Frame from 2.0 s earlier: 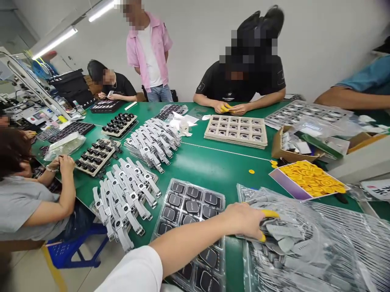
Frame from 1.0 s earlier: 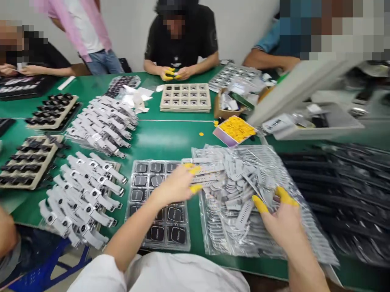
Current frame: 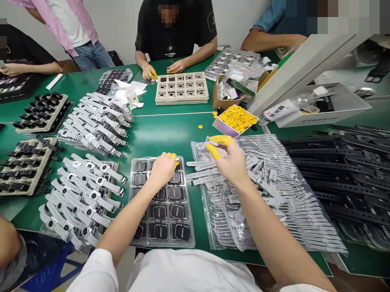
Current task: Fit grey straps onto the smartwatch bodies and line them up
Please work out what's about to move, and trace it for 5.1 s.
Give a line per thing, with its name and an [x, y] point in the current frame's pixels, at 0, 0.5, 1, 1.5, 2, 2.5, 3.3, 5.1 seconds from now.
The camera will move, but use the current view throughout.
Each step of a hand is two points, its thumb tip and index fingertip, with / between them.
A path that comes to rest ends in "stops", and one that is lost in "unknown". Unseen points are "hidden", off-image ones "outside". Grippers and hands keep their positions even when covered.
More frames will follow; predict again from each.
smartwatch body: [175, 164] [186, 161] [187, 163] [187, 166] [185, 163] [164, 148] [185, 163] [174, 162]
grey strap with holes: [213, 146] [197, 178] [198, 179] [201, 183] [198, 180] [176, 167] [188, 178] [156, 155]
left hand: [173, 161]/[173, 161] [182, 164]/[195, 157] [184, 164]/[194, 157] [183, 169]/[189, 168] [191, 166]/[192, 159] [170, 146]/[169, 144] [184, 164]/[195, 157] [155, 167]/[153, 164]
right hand: [208, 147]/[210, 144] [188, 160]/[188, 167] [191, 158]/[192, 167] [190, 159]/[192, 171] [191, 160]/[191, 170] [188, 163]/[191, 168] [189, 162]/[193, 169] [221, 167]/[216, 164]

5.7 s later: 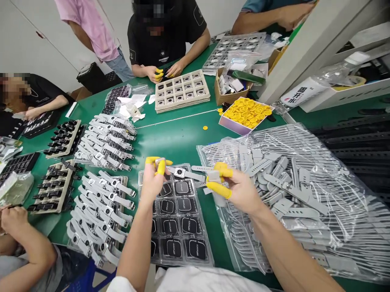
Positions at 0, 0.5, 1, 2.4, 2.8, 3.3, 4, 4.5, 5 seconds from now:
smartwatch body: [157, 165] [185, 177] [187, 177] [186, 178] [186, 177] [189, 180] [190, 178] [189, 182] [188, 181]
grey strap with holes: [213, 178] [193, 185] [195, 185] [197, 195] [196, 197] [197, 198] [198, 200] [198, 200] [193, 203]
left hand: [164, 160]/[162, 162] [186, 180]/[192, 169] [185, 182]/[193, 170] [184, 179]/[194, 170] [184, 179]/[194, 170] [189, 183]/[197, 173] [190, 182]/[198, 172] [188, 187]/[194, 179] [187, 186]/[194, 172]
right hand: [205, 183]/[210, 184] [188, 183]/[188, 188] [193, 179]/[195, 185] [189, 180]/[191, 187] [190, 179]/[193, 185] [190, 180]/[195, 185] [193, 178]/[197, 184] [191, 182]/[197, 187] [191, 177]/[192, 184]

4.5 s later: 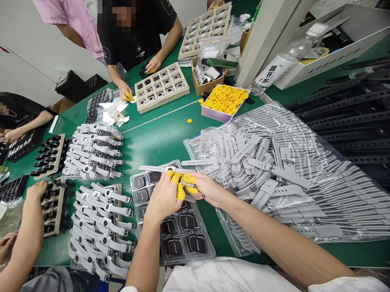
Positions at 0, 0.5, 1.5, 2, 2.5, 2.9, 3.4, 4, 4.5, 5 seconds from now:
smartwatch body: [180, 180] [178, 180] [154, 180] stops
smartwatch body: [139, 182] [139, 182] [139, 183] [139, 183] [173, 179] [178, 186] [176, 183] [177, 186] [135, 178] [178, 184]
grey strap with holes: [190, 197] [185, 202] [150, 182] [138, 176] stops
grey strap with buckle: [189, 184] [188, 183] [167, 180] [167, 180] hidden hidden hidden hidden hidden hidden
grey strap with holes: hidden hidden hidden [209, 180] [190, 198] [191, 200] [189, 198] [193, 200] [158, 181] [192, 205]
left hand: [179, 186]/[184, 176] [178, 185]/[182, 170] [143, 174]/[144, 172] [140, 187]/[142, 181] [175, 183]/[177, 174] [175, 191]/[184, 177] [176, 188]/[183, 175] [175, 188]/[184, 180] [141, 170]/[143, 171] [176, 191]/[185, 174]
right hand: [180, 180]/[188, 184] [179, 176]/[182, 183] [206, 164]/[206, 164] [204, 162]/[204, 167] [182, 182]/[185, 188] [178, 190]/[184, 197] [179, 184]/[184, 192] [176, 184]/[184, 192] [176, 188]/[184, 196] [175, 192]/[185, 197]

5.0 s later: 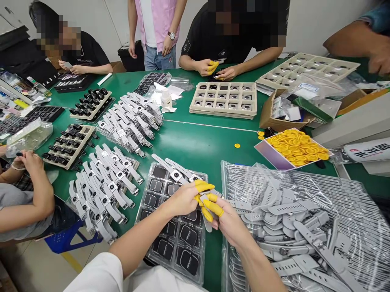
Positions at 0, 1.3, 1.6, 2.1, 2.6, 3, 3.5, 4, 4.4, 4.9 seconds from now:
smartwatch body: [203, 193] [204, 192] [206, 193] [206, 199] [207, 195] [207, 193] [207, 195] [182, 186] [159, 168] [160, 168]
grey strap with holes: [207, 219] [202, 217] [206, 218] [207, 218] [205, 217] [206, 217] [201, 215] [192, 197] [171, 180] [148, 161]
grey strap with buckle: [208, 200] [208, 200] [211, 200] [212, 205] [215, 201] [217, 201] [216, 203] [168, 176] [173, 176] [173, 176]
left hand: [195, 197]/[214, 188] [200, 194]/[214, 188] [203, 196]/[214, 187] [205, 202]/[209, 197] [203, 197]/[215, 191] [203, 196]/[215, 187] [201, 196]/[219, 191] [160, 172]/[167, 175] [153, 162]/[153, 164] [187, 196]/[190, 190]
right hand: [203, 199]/[205, 209] [208, 196]/[208, 206] [208, 196]/[213, 207] [205, 198]/[211, 208] [208, 194]/[211, 201] [211, 193]/[211, 200] [212, 195]/[211, 201] [214, 204]/[212, 207] [238, 205]/[239, 205] [257, 190]/[254, 190]

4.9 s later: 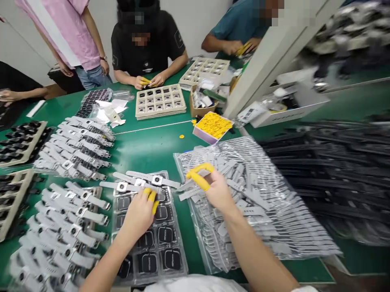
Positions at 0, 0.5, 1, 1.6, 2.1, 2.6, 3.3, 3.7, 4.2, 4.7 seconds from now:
smartwatch body: [160, 195] [160, 194] [165, 185] [166, 194] [165, 191] [167, 193] [127, 178] [167, 192] [167, 192] [164, 190]
grey strap with holes: [198, 176] [181, 194] [178, 200] [173, 203] [175, 203] [176, 206] [152, 197] [174, 213] [173, 210] [167, 214]
left hand: [155, 202]/[157, 195] [157, 200]/[157, 200] [163, 190]/[166, 184] [161, 198]/[173, 185] [164, 196]/[172, 181] [163, 195]/[172, 186] [134, 176]/[133, 173] [162, 197]/[173, 185] [165, 196]/[173, 184] [163, 197]/[168, 181]
right hand: [191, 174]/[192, 175] [178, 181]/[173, 192] [171, 188]/[170, 193] [166, 198]/[168, 204] [170, 193]/[173, 199] [168, 192]/[172, 200] [164, 196]/[170, 199] [166, 197]/[169, 203] [168, 192]/[174, 199] [166, 196]/[168, 197]

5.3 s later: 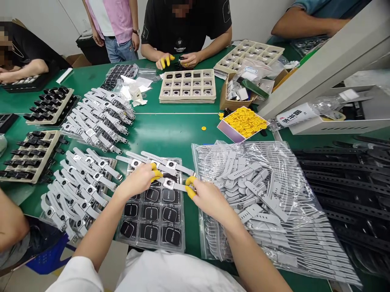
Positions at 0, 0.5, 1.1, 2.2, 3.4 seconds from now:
smartwatch body: hidden hidden [146, 174] [181, 178] [167, 171]
grey strap with holes: hidden hidden [246, 170] [188, 190] [183, 186]
left hand: [153, 175]/[161, 177] [150, 183]/[151, 178] [146, 175]/[146, 176] [178, 182]/[189, 172] [170, 169]/[168, 167]
right hand: [192, 189]/[187, 188] [240, 166]/[245, 159] [258, 159]/[269, 159] [185, 180]/[186, 185] [182, 180]/[179, 189]

